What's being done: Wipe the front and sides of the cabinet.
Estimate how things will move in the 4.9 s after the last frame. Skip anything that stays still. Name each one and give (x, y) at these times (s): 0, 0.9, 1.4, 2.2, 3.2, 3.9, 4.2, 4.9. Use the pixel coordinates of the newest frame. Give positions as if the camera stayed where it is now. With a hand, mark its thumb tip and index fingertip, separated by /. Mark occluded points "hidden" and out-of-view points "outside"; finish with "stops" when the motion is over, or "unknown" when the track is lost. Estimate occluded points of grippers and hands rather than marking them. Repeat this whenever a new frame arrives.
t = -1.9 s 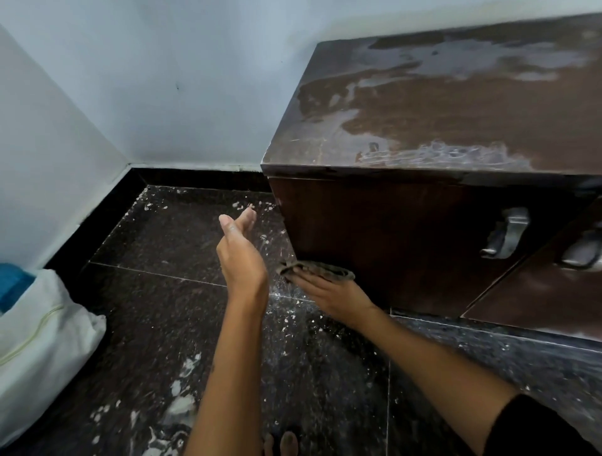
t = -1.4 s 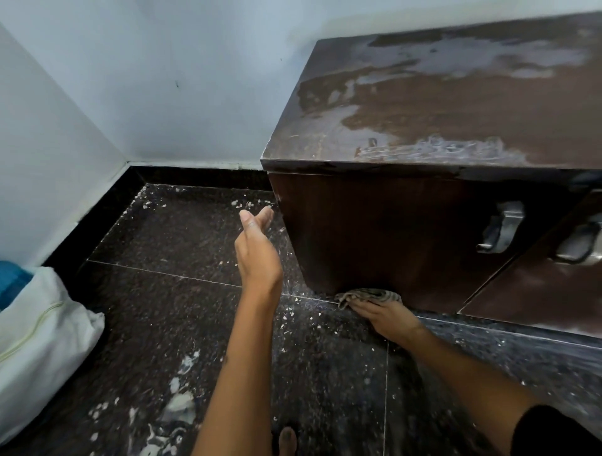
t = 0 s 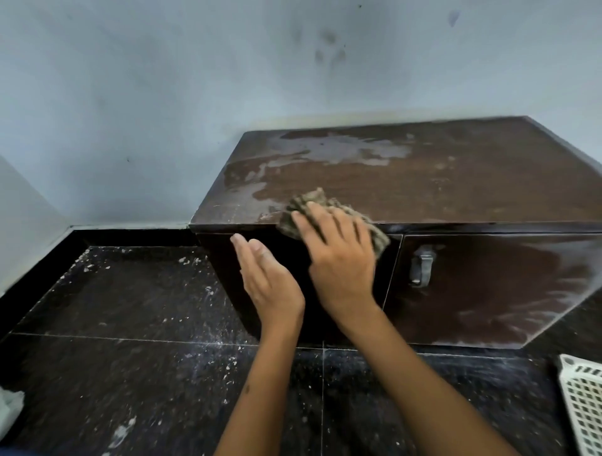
green checked cloth: (331, 218) (382, 231) (379, 270) (376, 297) (420, 247) (394, 270) (394, 271) (416, 305)
left hand: (248, 242)/(232, 233) (284, 255)/(285, 238) (345, 256)/(358, 253) (361, 243)/(380, 276) (365, 234)/(376, 275) (358, 242)/(374, 272) stops
right hand: (312, 224)/(301, 212) (372, 240)/(357, 217) (363, 295)/(385, 262) (367, 306)/(361, 289) (396, 298)/(420, 247) (372, 303)/(413, 261) (370, 303)/(411, 263) (423, 308)/(445, 289)

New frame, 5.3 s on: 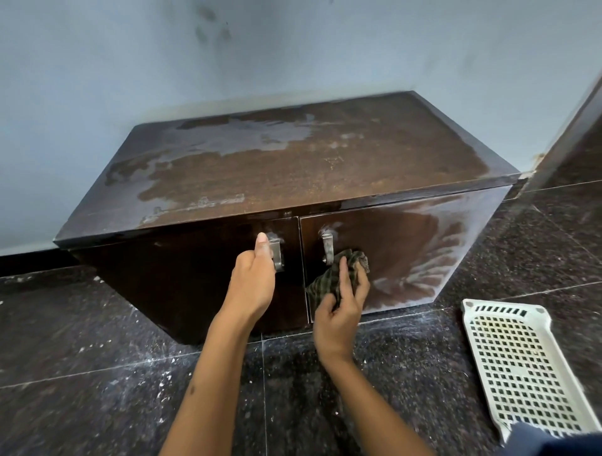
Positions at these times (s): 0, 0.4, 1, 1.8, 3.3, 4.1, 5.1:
green checked cloth: (337, 277) (401, 260) (436, 229) (377, 199) (451, 227) (413, 280) (399, 281)
left hand: (260, 231)/(277, 259) (280, 247)/(271, 242) (295, 251)/(268, 243) (318, 228)/(322, 234) (358, 219)/(377, 171) (356, 221)/(377, 179) (357, 221)/(379, 177)
right hand: (334, 294)/(345, 257) (408, 266)/(425, 249) (406, 238)/(451, 222) (349, 227)/(358, 198) (453, 226)/(479, 217) (417, 276)/(433, 279) (401, 277)/(423, 276)

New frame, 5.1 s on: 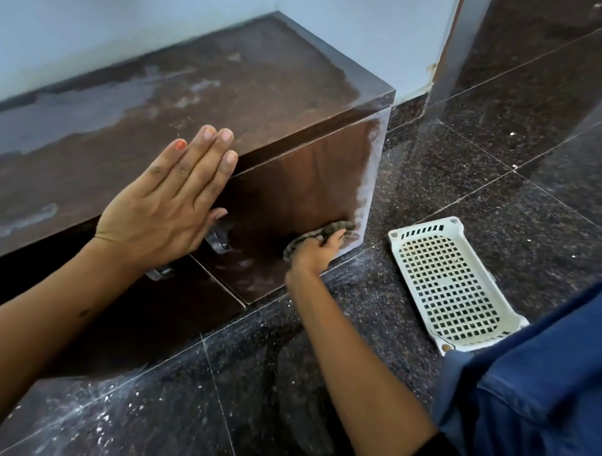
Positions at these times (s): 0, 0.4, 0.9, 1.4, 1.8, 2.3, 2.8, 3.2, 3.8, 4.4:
green checked cloth: (319, 238) (297, 240) (272, 259) (238, 276) (253, 288) (270, 290) (251, 303) (345, 243) (354, 179) (333, 261)
right hand: (318, 233)/(341, 224) (291, 248)/(322, 231) (266, 255)/(295, 250) (222, 280)/(266, 265) (248, 290)/(282, 278) (271, 290)/(288, 278) (255, 303)/(250, 298) (345, 241)/(356, 231) (337, 190)/(360, 183) (342, 257)/(336, 253)

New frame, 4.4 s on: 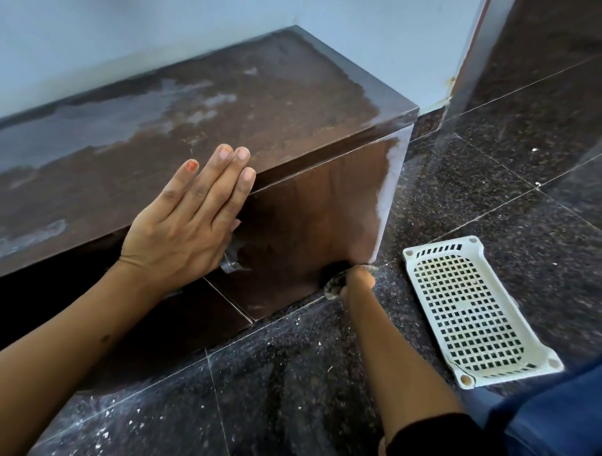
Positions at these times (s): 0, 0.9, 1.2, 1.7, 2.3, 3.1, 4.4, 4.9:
green checked cloth: (344, 279) (356, 267) (411, 175) (391, 143) (403, 200) (357, 266) (259, 251) (278, 310)
right hand: (355, 276)/(348, 270) (360, 262)/(364, 261) (393, 193)/(411, 183) (360, 163)/(385, 139) (382, 209)/(401, 202) (359, 264)/(371, 261) (247, 282)/(247, 250) (282, 322)/(291, 285)

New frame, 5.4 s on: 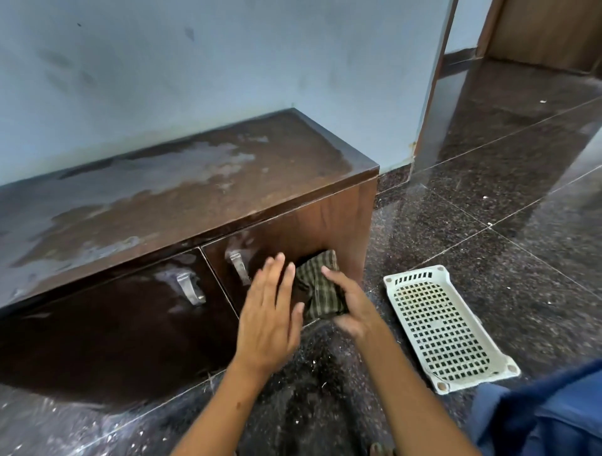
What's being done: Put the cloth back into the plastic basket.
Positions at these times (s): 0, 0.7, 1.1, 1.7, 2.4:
green checked cloth: (320, 285) (364, 299) (417, 324) (437, 329) (433, 329)
left hand: (301, 300)/(290, 265) (362, 290)/(356, 283) (415, 321)/(406, 313) (436, 340)/(417, 313) (407, 328)/(399, 334)
right hand: (318, 270)/(305, 270) (366, 287)/(361, 289) (421, 310)/(424, 325) (447, 321)/(451, 317) (479, 324)/(471, 314)

